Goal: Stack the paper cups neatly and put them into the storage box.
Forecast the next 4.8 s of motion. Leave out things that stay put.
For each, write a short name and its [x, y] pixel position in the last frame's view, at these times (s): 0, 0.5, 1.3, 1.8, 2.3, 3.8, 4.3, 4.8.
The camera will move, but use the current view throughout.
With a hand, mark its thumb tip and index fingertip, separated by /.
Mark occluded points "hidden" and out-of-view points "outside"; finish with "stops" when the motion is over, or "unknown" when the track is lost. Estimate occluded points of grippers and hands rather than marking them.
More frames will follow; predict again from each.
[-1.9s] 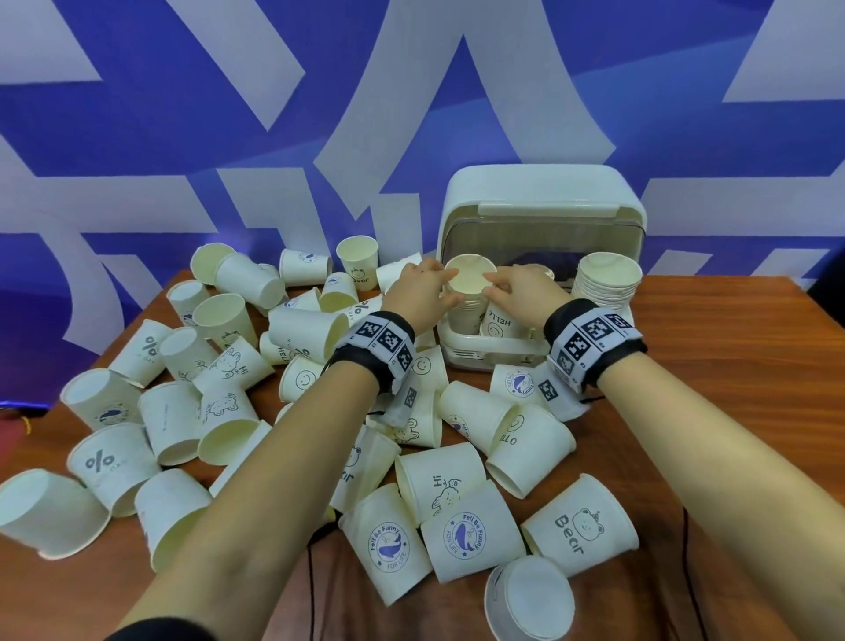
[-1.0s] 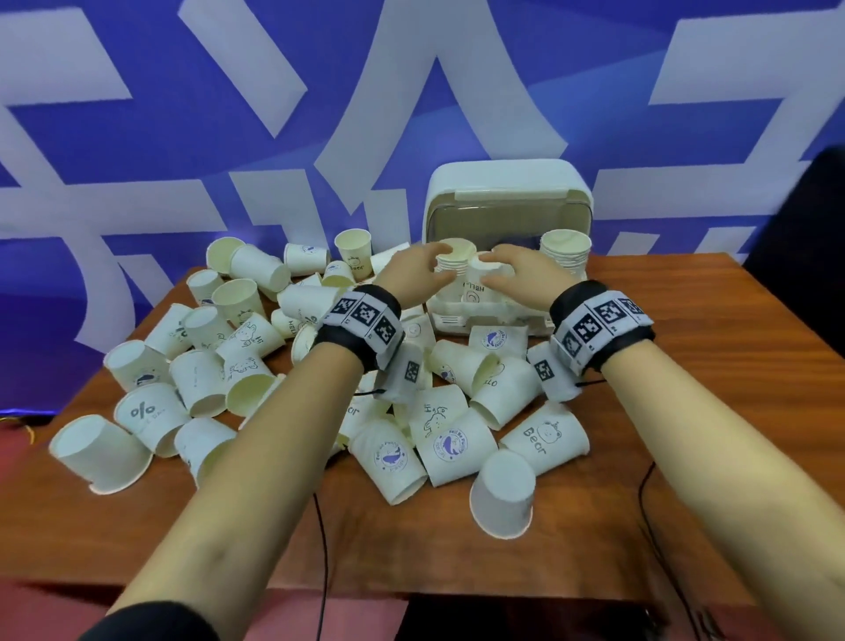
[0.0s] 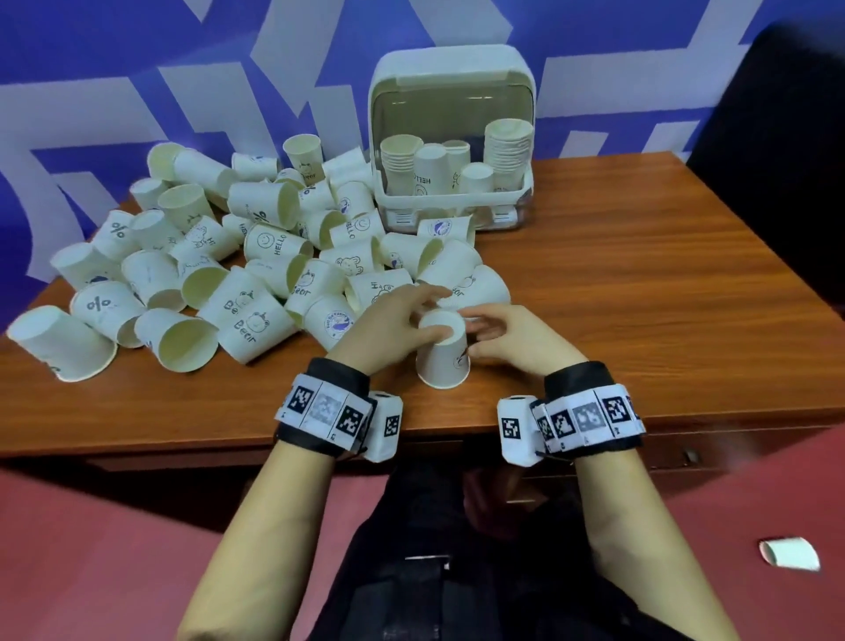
white paper cup with blue logo: [442, 348] [447, 329] [495, 146] [508, 91] [516, 85] [508, 125] stops
white paper cup with Bear drawing: [481, 289] [481, 289] [481, 289] [481, 289] [481, 289] [481, 289] [478, 302] [485, 264]
left hand: [450, 332]/[450, 294] [466, 329]/[450, 290] [491, 149]/[469, 125] [508, 126]/[500, 90] [513, 111]/[511, 54] [469, 217]/[472, 208] [462, 291]/[459, 272] [476, 295]/[473, 250]
right hand: [467, 358]/[451, 319] [456, 346]/[452, 318] [508, 154]/[500, 145] [537, 87]/[532, 84] [529, 96]/[524, 94] [499, 229]/[496, 229] [501, 285]/[494, 287] [517, 251]/[510, 254]

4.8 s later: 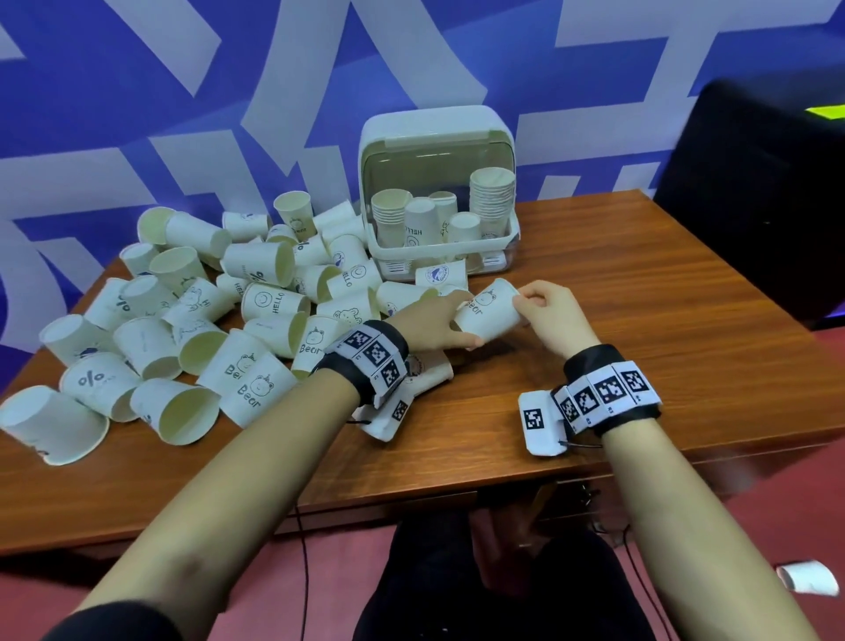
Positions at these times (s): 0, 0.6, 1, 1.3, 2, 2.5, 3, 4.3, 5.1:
white paper cup with Bear drawing: [487, 312] [470, 209] [457, 190] [457, 206] [461, 216] [465, 228] stops
white paper cup with HELLO smiley: [459, 305] [459, 305] [459, 305] [459, 305] [459, 305] [459, 305] [459, 305] [478, 339] [426, 201]
left hand: [480, 342]/[471, 297] [463, 224]/[444, 189] [458, 188]/[443, 158] [462, 200]/[449, 171] [461, 213]/[456, 200] [457, 238]/[460, 225] [454, 224]/[462, 215] [478, 353]/[452, 326] [439, 213]/[417, 177]
right hand: [516, 297]/[510, 300] [488, 223]/[481, 196] [477, 210]/[471, 192] [477, 218]/[473, 197] [477, 229]/[468, 196] [472, 237]/[472, 214] [481, 244]/[476, 228] [506, 335]/[493, 309] [439, 222]/[438, 185]

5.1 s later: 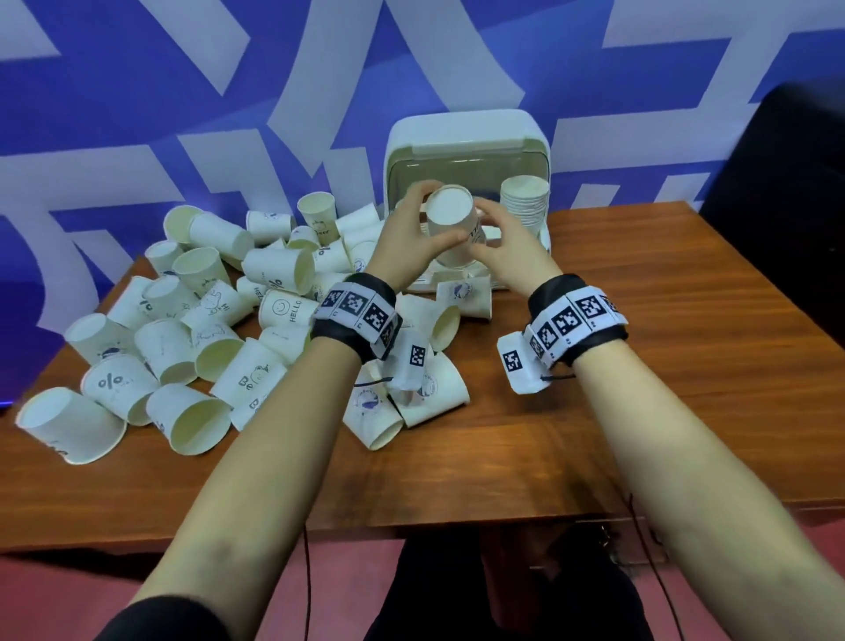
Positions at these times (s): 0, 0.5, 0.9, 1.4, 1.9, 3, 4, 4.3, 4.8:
white paper cup with HELLO smiley: [452, 222] [436, 192] [439, 204] [444, 215] [442, 225] stops
white paper cup with blue logo: [433, 390] [433, 390] [433, 390] [433, 390] [433, 390] [446, 405] [442, 293] [428, 225] [424, 160]
left hand: [465, 232]/[443, 192] [449, 204]/[431, 169] [453, 210]/[435, 182] [446, 231]/[434, 194] [441, 236]/[431, 197] [448, 423]/[439, 374] [446, 314]/[423, 281] [431, 253]/[413, 215] [420, 197]/[411, 162]
right hand: [464, 241]/[465, 200] [445, 210]/[446, 166] [449, 221]/[457, 177] [447, 233]/[446, 203] [448, 246]/[448, 207] [464, 383]/[457, 394] [465, 286]/[459, 288] [452, 221]/[444, 224] [436, 183]/[434, 178]

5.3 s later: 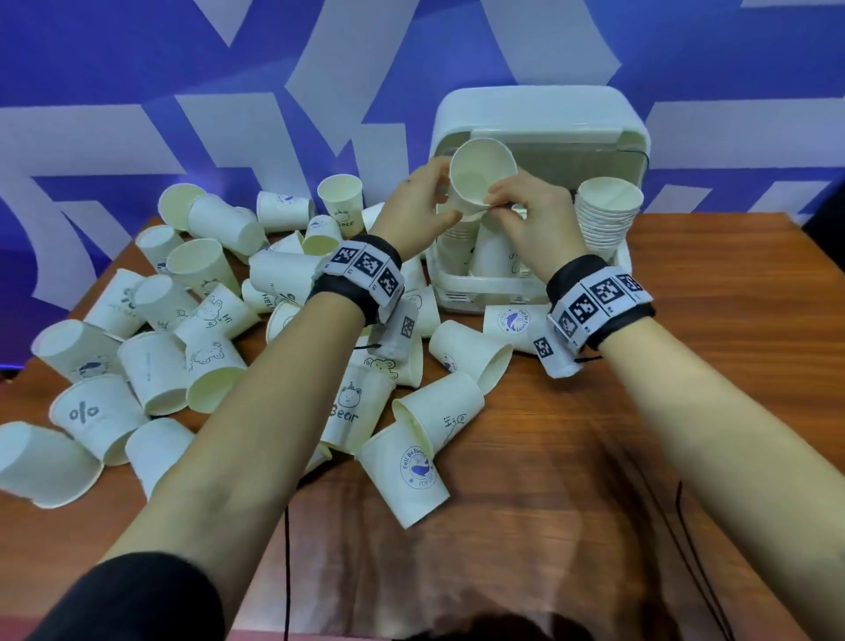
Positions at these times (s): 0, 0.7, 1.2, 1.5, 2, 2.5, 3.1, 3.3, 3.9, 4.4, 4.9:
white paper cup with blue logo: [479, 177] [546, 148] [643, 163] [652, 173] [614, 196] [622, 200] [622, 200] [622, 200] hidden hidden hidden
white paper cup with blue logo: [512, 325] [512, 325] [512, 325] [512, 325] [512, 325] [512, 325] [524, 322] [534, 316] [670, 219] [665, 161] [639, 182]
left hand: [457, 214]/[455, 168] [514, 208]/[513, 148] [610, 202]/[616, 144] [611, 204]/[625, 135] [587, 242]/[589, 187] [541, 257]/[542, 240] [520, 340]/[502, 282] [525, 320]/[513, 266] [619, 277]/[612, 192] [599, 224]/[605, 147] [618, 211]/[640, 135]
right hand: [495, 214]/[488, 207] [570, 179]/[563, 176] [645, 204]/[634, 195] [648, 205]/[635, 188] [604, 241]/[617, 197] [586, 293]/[578, 287] [543, 339]/[538, 323] [554, 340]/[551, 313] [698, 242]/[680, 227] [670, 205]/[653, 202] [641, 223]/[621, 215]

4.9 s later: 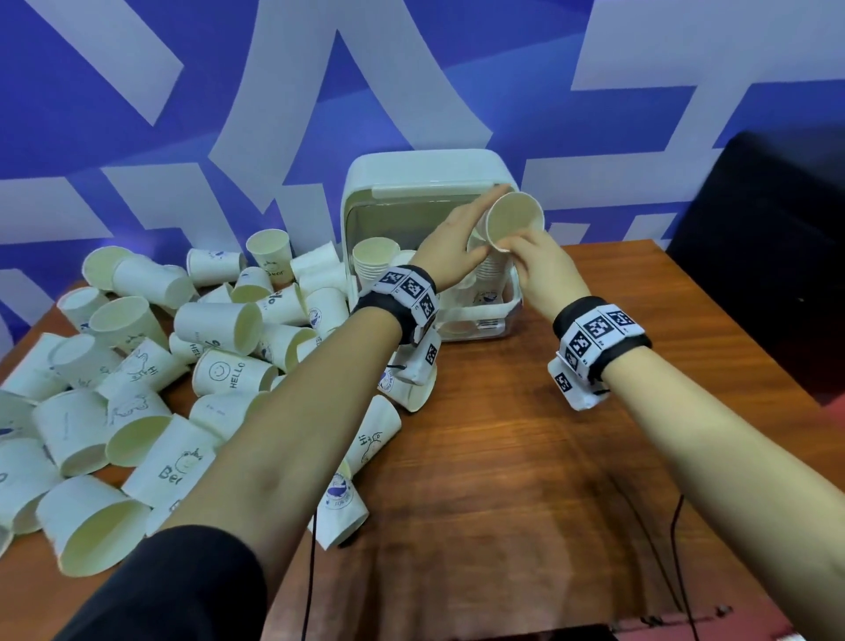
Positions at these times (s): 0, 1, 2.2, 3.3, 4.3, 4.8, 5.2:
white paper cup with blue logo: [508, 222] [492, 228] [488, 218] stops
white paper cup with Hi drawing: [372, 431] [372, 431] [372, 431] [386, 436] [435, 322] [451, 214] [455, 219]
left hand: [494, 246]/[500, 187] [480, 259]/[472, 234] [430, 275]/[429, 244] [391, 474]/[370, 409] [439, 354]/[426, 294] [454, 245]/[444, 199] [440, 238]/[444, 206]
right hand: [513, 254]/[500, 249] [496, 260]/[508, 243] [465, 273]/[461, 245] [403, 436]/[406, 422] [448, 322]/[459, 326] [463, 225]/[468, 224] [465, 235]/[471, 237]

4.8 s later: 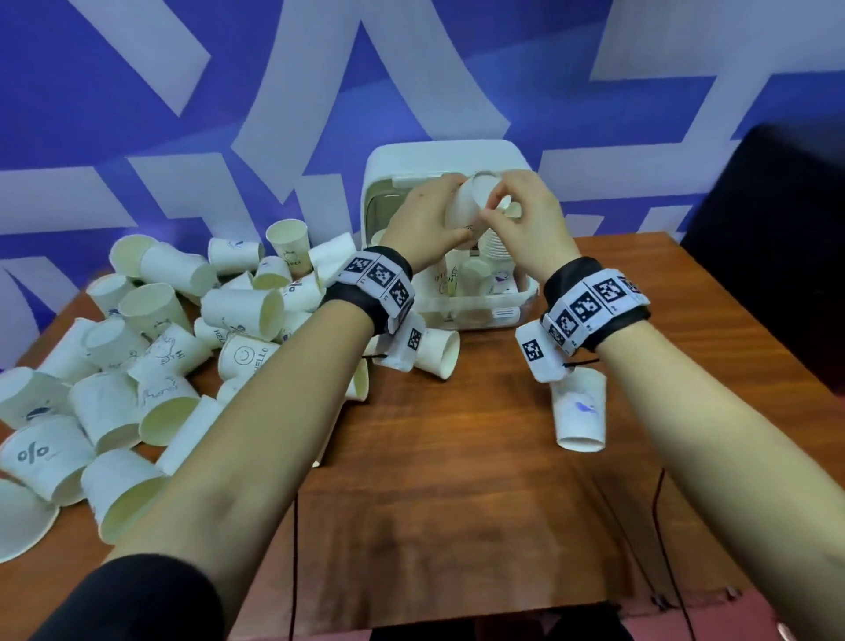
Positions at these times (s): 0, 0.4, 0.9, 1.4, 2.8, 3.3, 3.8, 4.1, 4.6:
white paper cup with Hi drawing: [473, 202] [474, 209] [461, 231] [454, 234] [454, 253] [454, 253] [454, 253] [454, 253] hidden
white paper cup with blue logo: [434, 352] [434, 352] [434, 352] [434, 352] [418, 364] [429, 378] [477, 354] [504, 286] [521, 219]
left hand: [474, 233]/[465, 188] [459, 227]/[464, 196] [451, 230]/[462, 204] [443, 230]/[445, 230] [406, 364]/[398, 331] [432, 402]/[413, 353] [467, 369]/[464, 324] [487, 312]/[490, 253] [512, 246]/[514, 200]
right hand: [485, 214]/[490, 212] [485, 224]/[490, 226] [475, 237]/[469, 236] [460, 238]/[456, 241] [426, 369]/[430, 339] [446, 394]/[443, 365] [498, 345]/[473, 318] [533, 279]/[510, 248] [550, 220]/[533, 193]

